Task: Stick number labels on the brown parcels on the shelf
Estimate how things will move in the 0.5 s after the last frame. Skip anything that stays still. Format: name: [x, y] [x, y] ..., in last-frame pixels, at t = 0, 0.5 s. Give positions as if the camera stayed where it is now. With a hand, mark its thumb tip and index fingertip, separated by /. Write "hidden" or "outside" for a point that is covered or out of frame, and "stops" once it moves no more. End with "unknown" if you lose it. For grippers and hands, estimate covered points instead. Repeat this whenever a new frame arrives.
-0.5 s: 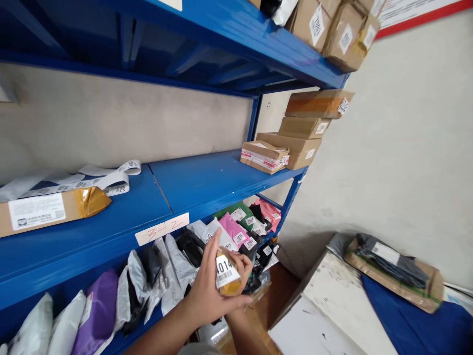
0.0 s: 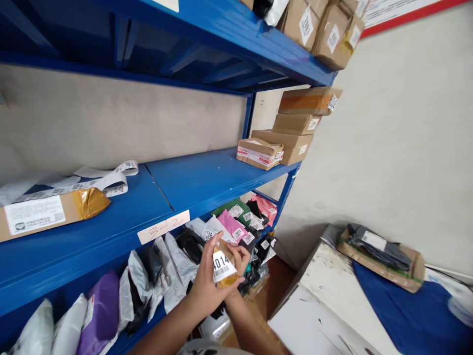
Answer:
narrow parcel with yellow tape: [225, 266] [242, 247]
white number label 4014: [222, 264] [269, 235]
left hand: [239, 276]/[218, 234] [225, 267]/[221, 236]

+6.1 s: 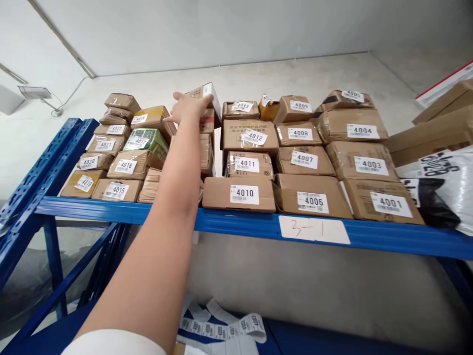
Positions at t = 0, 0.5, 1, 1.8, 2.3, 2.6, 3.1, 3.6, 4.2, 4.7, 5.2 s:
white number label 4015: [116, 190] [116, 190] [116, 190] [114, 193] [98, 201] [91, 214] [148, 191] [148, 194] [144, 197] stops
left hand: [210, 100]/[180, 99] [155, 111]/[145, 99] [115, 194]/[113, 186] [114, 189]/[116, 189] [105, 204]/[104, 207] [98, 211]/[92, 210] [155, 195]/[153, 187] [157, 192]/[157, 191] [125, 161]/[125, 159] [128, 166]/[122, 167] [124, 172]/[122, 172]

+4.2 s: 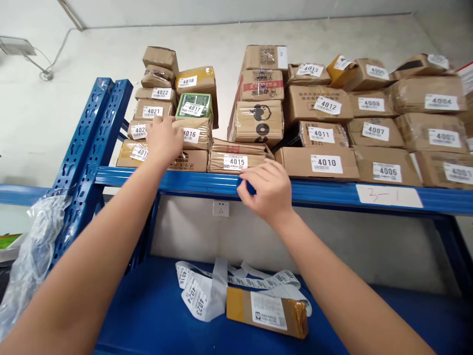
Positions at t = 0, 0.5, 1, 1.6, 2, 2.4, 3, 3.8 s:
white number label 4016: [191, 134] [190, 134] [192, 137] [190, 143] [199, 120] [260, 122] [259, 129] [255, 128]
left hand: [187, 127]/[183, 125] [184, 133]/[180, 134] [186, 139]/[185, 139] [190, 149]/[179, 145] [203, 126]/[195, 122] [254, 120]/[250, 121] [254, 130]/[256, 132] [195, 110]/[185, 111]
right hand: [243, 180]/[233, 174] [187, 155]/[191, 110] [185, 151]/[191, 117] [185, 149]/[191, 118] [209, 132]/[209, 109] [260, 114]/[263, 98] [262, 127]/[259, 123] [248, 147]/[254, 123]

